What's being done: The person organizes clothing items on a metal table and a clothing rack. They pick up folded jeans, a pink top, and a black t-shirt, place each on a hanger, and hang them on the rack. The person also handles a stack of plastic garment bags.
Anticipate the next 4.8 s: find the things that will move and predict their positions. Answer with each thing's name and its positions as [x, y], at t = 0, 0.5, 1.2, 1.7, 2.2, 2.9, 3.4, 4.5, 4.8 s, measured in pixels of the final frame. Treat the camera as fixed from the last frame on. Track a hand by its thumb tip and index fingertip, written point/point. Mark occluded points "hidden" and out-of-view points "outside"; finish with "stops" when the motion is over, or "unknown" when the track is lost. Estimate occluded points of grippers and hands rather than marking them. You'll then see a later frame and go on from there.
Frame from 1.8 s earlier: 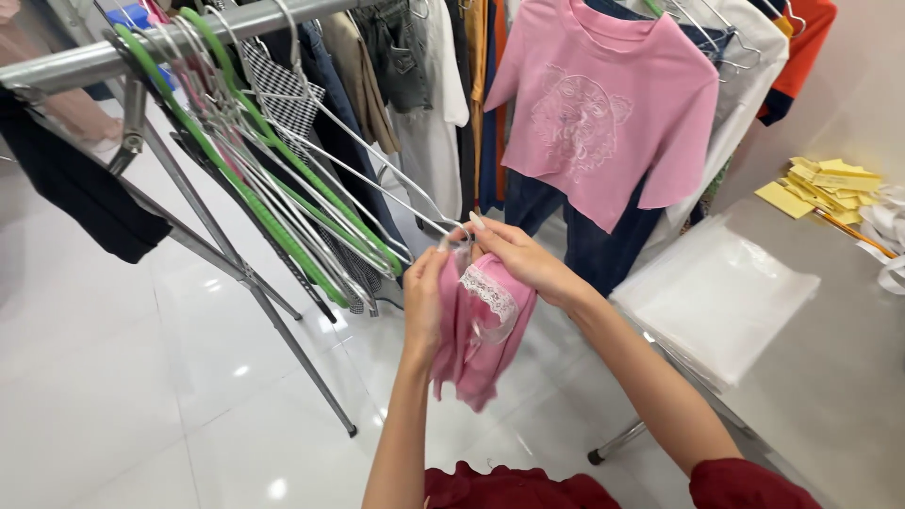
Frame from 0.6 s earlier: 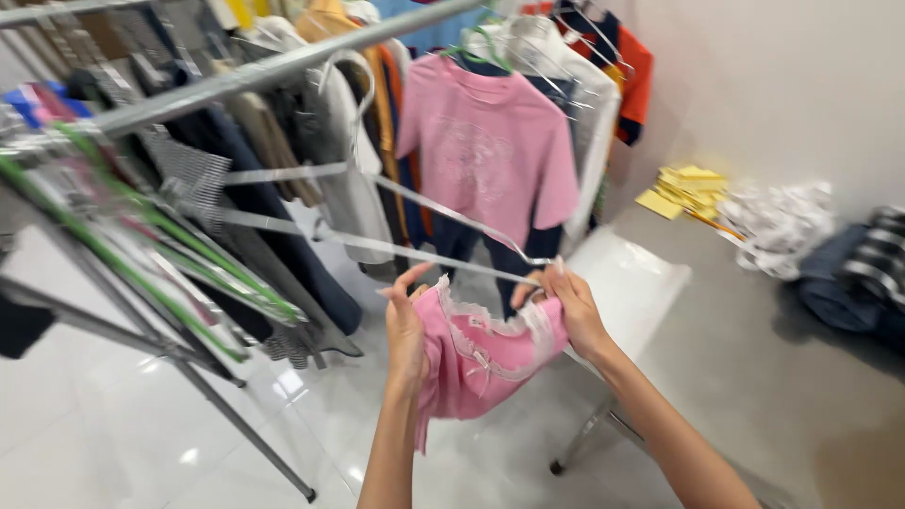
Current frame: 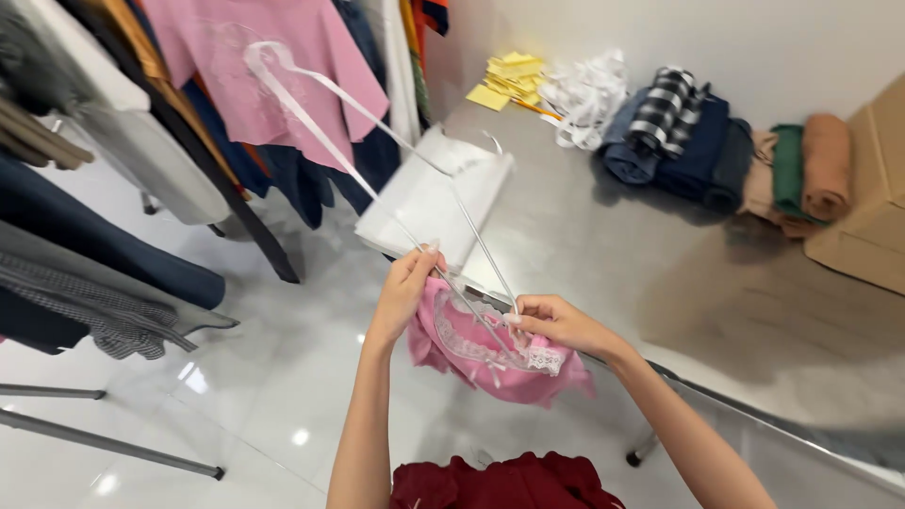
pink lace-trimmed long-sleeve top: [488, 361] [514, 370] [504, 338] [499, 344] [486, 342] [489, 347] [456, 354] [476, 341] [466, 336]
silver wire hanger: [403, 198] [542, 235] [631, 181] [645, 176] [521, 262] [536, 213] [531, 227] [520, 277] [518, 273]
left hand: [434, 248]/[447, 269] [508, 309]/[504, 328] [403, 304]/[406, 319] [399, 306]/[404, 318] [402, 284]/[399, 309] [398, 289]/[392, 314] [389, 291]/[385, 314] [336, 264]/[361, 299] [323, 273]/[343, 309]
right hand: [511, 321]/[516, 334] [600, 245]/[568, 256] [648, 221]/[630, 232] [648, 223]/[625, 245] [568, 248]/[571, 274] [588, 220]/[590, 247] [574, 227]/[577, 250] [547, 266]/[560, 287] [551, 264]/[563, 286]

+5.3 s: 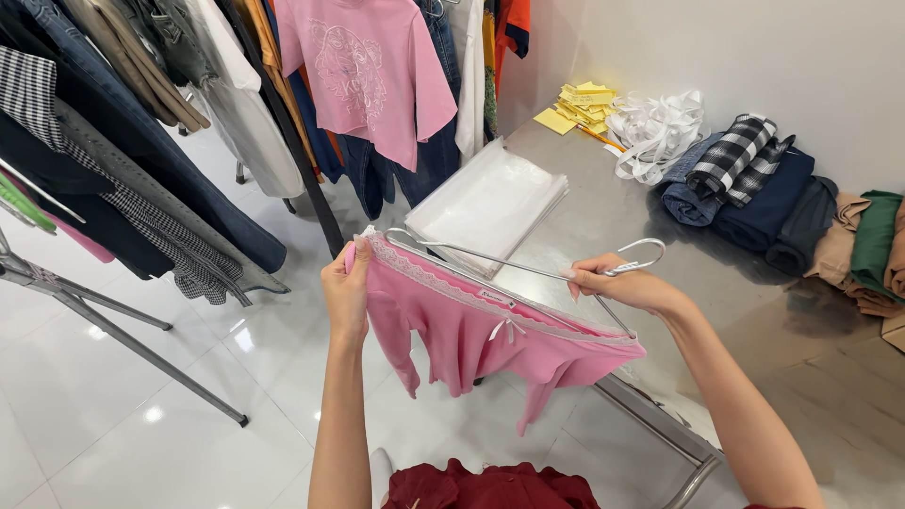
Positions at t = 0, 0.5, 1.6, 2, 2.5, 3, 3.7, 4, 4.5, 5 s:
pink lace-trimmed long-sleeve top: [481, 331] [481, 328] [512, 358] [480, 339] [446, 297] [390, 134] [363, 93] stops
silver wire hanger: [537, 281] [536, 285] [533, 291] [482, 272] [411, 197] [336, 9] outside outside outside hidden
left hand: [363, 237]/[369, 275] [375, 233]/[376, 275] [466, 290]/[444, 295] [407, 279]/[380, 291] [352, 234]/[355, 223] [314, 90]/[327, 91] [276, 55]/[289, 59] [285, 61]/[298, 65] [376, 74]/[387, 78] [579, 130]/[586, 138]
right hand: [564, 275]/[576, 298] [561, 279]/[571, 302] [540, 284]/[533, 286] [615, 307]/[601, 305] [510, 230]/[502, 234] [423, 63]/[419, 65] [382, 24]/[379, 24] [418, 13]/[420, 4] [494, 51]/[493, 42] [725, 179]/[726, 168]

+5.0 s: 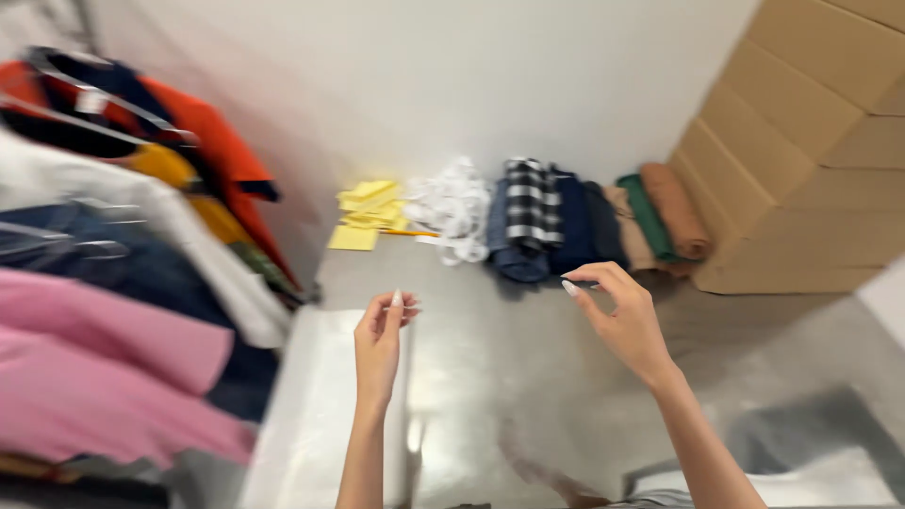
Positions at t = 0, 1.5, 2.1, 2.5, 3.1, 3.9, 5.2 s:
black graphic t-shirt: [601, 226] [601, 226] [603, 229] [632, 264] [634, 327] [577, 410] outside
left hand: [398, 298]/[411, 297] [521, 236]/[527, 242] [535, 258]/[542, 265] [590, 301]/[590, 309] [634, 329]/[597, 330] [566, 431]/[539, 407] outside
right hand: [571, 290]/[565, 280] [594, 253]/[598, 283] [613, 260]/[612, 272] [638, 294]/[645, 304] [673, 352]/[696, 374] [607, 406]/[594, 415] [750, 476]/[711, 453]

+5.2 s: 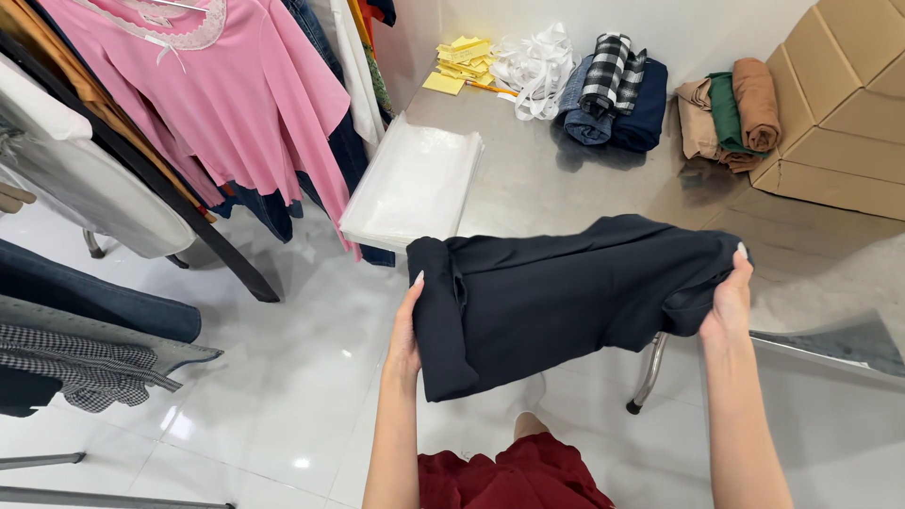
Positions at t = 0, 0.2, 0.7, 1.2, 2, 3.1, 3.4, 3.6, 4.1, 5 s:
black graphic t-shirt: [566, 300] [558, 304] [517, 314] [468, 317] [513, 303] [530, 276] [528, 268] [524, 268] [492, 342] [539, 343]
left hand: [423, 279]/[437, 277] [426, 279]/[442, 282] [437, 282]/[448, 287] [481, 281]/[478, 282] [515, 270]/[512, 269] [492, 296]/[470, 276] [524, 291]/[492, 275] [518, 318]/[489, 279] [501, 290]/[502, 292] [519, 260]/[521, 277]
right hand: [740, 253]/[713, 249] [726, 249]/[703, 244] [637, 275]/[641, 282] [563, 287]/[552, 283] [488, 312]/[509, 266] [580, 237]/[565, 235] [593, 223]/[574, 214] [591, 225]/[573, 219] [536, 283]/[532, 243] [522, 322]/[514, 288]

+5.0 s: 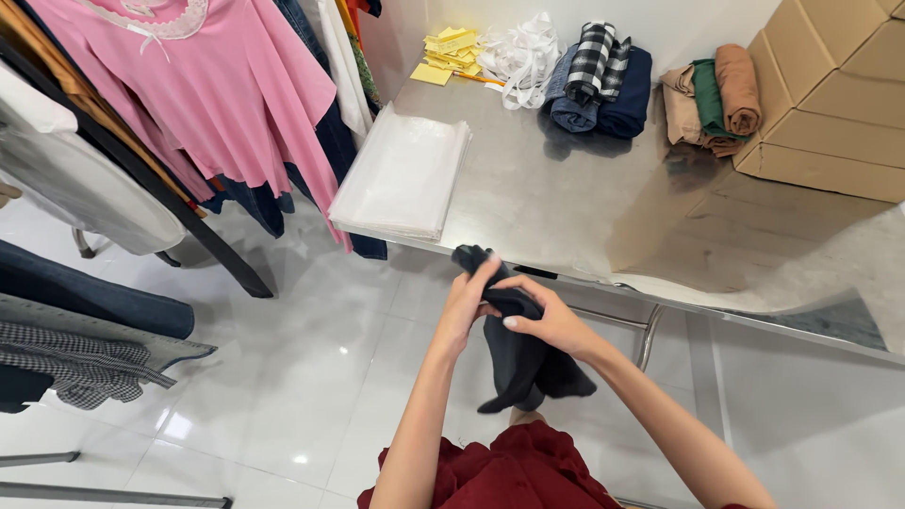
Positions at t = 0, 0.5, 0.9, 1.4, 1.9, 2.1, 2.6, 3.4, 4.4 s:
black graphic t-shirt: [520, 339] [503, 342] [488, 316] [512, 319] [435, 332] [362, 360] [73, 466] [115, 408] [333, 373]
green plastic hanger: hidden hidden hidden hidden hidden hidden outside outside [176, 202]
left hand: [499, 257]/[503, 274] [458, 248]/[478, 247] [398, 239]/[420, 246] [394, 257]/[404, 286] [285, 334]/[298, 373] [175, 362]/[199, 392] [13, 376]/outside [49, 334]/[62, 374] [300, 284]/[292, 325]
right hand: [502, 319]/[494, 285] [505, 313]/[505, 302] [592, 267]/[580, 272] [605, 223]/[600, 223] [524, 220]/[517, 234] [432, 218]/[435, 246] outside outside [374, 304]/[376, 312]

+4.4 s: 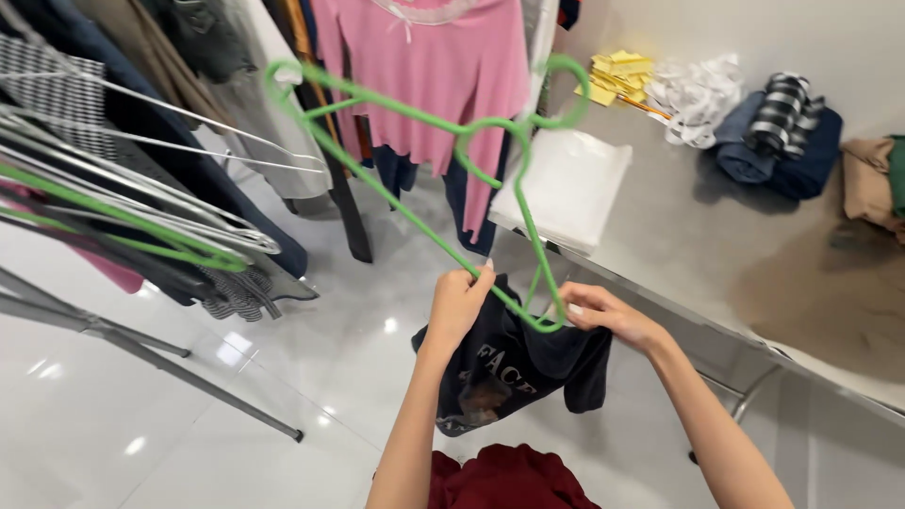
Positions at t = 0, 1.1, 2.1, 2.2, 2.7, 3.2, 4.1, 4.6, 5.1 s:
black graphic t-shirt: [509, 361] [471, 339] [446, 325] [442, 330] [454, 343] [461, 367] [479, 345] [463, 385] [480, 380]
green plastic hanger: [445, 177] [688, 206] [502, 284] [497, 289] [518, 262] [515, 287] [539, 279] [526, 301] [525, 313]
left hand: [490, 270]/[477, 307] [414, 266]/[409, 275] [423, 273]/[429, 276] [418, 267]/[425, 272] [405, 277]/[406, 277] [414, 318]/[421, 296] [432, 279]/[422, 274] [415, 317]/[402, 311] [436, 327]/[438, 278]
right hand: [568, 309]/[557, 315] [668, 249]/[630, 262] [540, 289]/[545, 298] [536, 291]/[541, 300] [550, 277]/[559, 294] [553, 288]/[574, 306] [575, 297]/[581, 313] [565, 305]/[579, 321] [539, 304]/[567, 318]

